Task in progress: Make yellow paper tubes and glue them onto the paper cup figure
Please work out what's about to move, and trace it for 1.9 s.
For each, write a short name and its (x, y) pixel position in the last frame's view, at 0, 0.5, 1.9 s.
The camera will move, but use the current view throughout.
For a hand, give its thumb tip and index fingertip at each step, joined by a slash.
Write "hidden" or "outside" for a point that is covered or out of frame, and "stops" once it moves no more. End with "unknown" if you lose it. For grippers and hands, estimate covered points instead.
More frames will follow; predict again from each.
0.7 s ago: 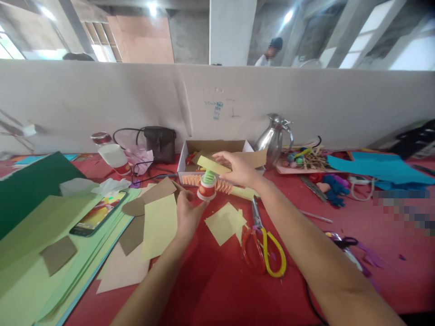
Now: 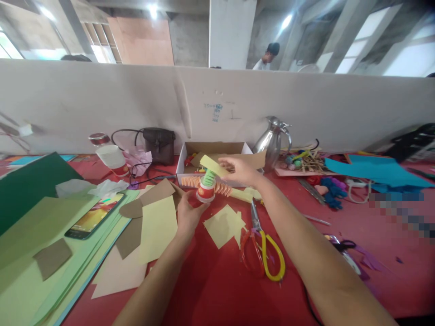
left hand: (207, 202)/(194, 193) (206, 203)/(194, 194) (202, 194)/(199, 178)
right hand: (220, 179)/(216, 160) (223, 164)/(221, 160) (217, 169)/(216, 159)

